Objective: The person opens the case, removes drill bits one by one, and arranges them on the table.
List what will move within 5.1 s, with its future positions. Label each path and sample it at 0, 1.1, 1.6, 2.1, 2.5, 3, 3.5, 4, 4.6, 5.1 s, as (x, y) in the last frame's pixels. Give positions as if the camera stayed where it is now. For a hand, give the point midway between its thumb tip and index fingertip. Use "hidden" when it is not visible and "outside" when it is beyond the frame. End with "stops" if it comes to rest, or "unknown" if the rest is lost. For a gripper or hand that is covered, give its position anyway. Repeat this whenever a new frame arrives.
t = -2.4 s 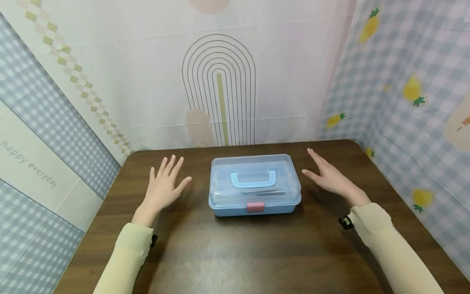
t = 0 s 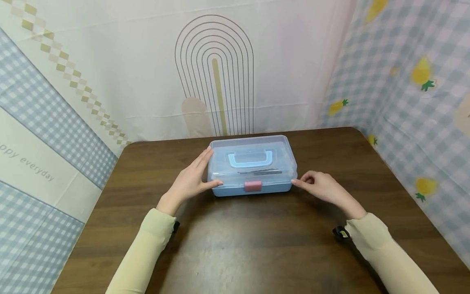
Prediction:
right hand: (297, 182) (261, 195) (259, 190) (260, 190) (260, 190) (259, 190) (258, 187) (258, 188) (256, 191) (260, 197)

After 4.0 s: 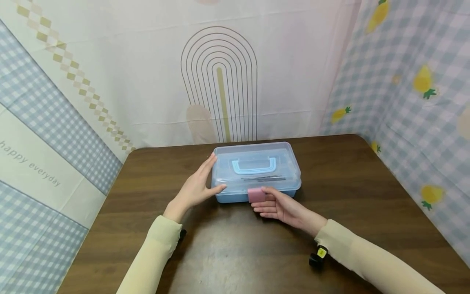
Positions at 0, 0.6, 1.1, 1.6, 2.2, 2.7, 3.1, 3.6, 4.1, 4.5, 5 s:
right hand: (261, 193) (260, 196) (264, 203) (261, 205) (262, 210) (265, 219) (266, 221) stops

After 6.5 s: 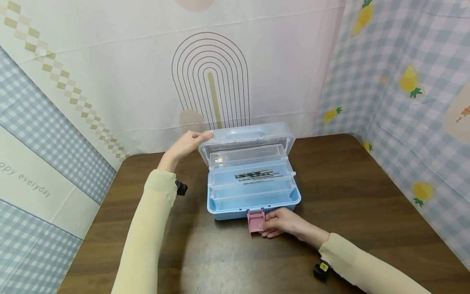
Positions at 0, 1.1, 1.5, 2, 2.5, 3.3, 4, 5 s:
left hand: (212, 137) (214, 129) (214, 128) (211, 127) (207, 130) (207, 134) (210, 137) (212, 148)

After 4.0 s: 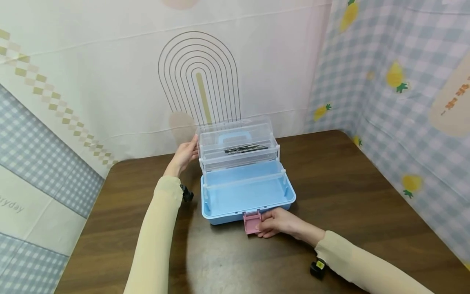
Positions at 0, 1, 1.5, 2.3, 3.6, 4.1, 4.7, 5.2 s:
left hand: (201, 139) (204, 150) (205, 153) (203, 167) (207, 184) stops
right hand: (260, 228) (259, 228) (260, 227) (259, 227) (279, 221) (299, 197) (286, 168) (283, 166)

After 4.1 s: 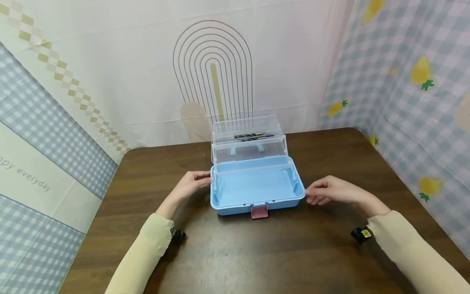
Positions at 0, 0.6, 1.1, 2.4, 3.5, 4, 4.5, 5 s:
left hand: (215, 177) (215, 176) (214, 176) (235, 127) (254, 132) (254, 135) (241, 137) (240, 138)
right hand: (308, 195) (297, 164) stops

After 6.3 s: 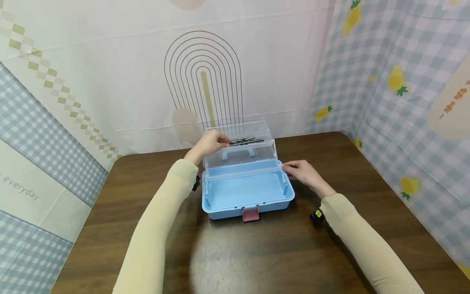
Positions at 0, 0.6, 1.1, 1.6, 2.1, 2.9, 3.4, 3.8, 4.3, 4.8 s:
dark metal drill bit: (242, 142) (241, 142) (238, 141) (236, 142) (236, 142) (235, 141) (229, 130) (200, 125) (175, 132) (180, 157)
left hand: (232, 144) (230, 143) (227, 142) (226, 143) (226, 142) (225, 140) (217, 129) (189, 127) (166, 135) (170, 158)

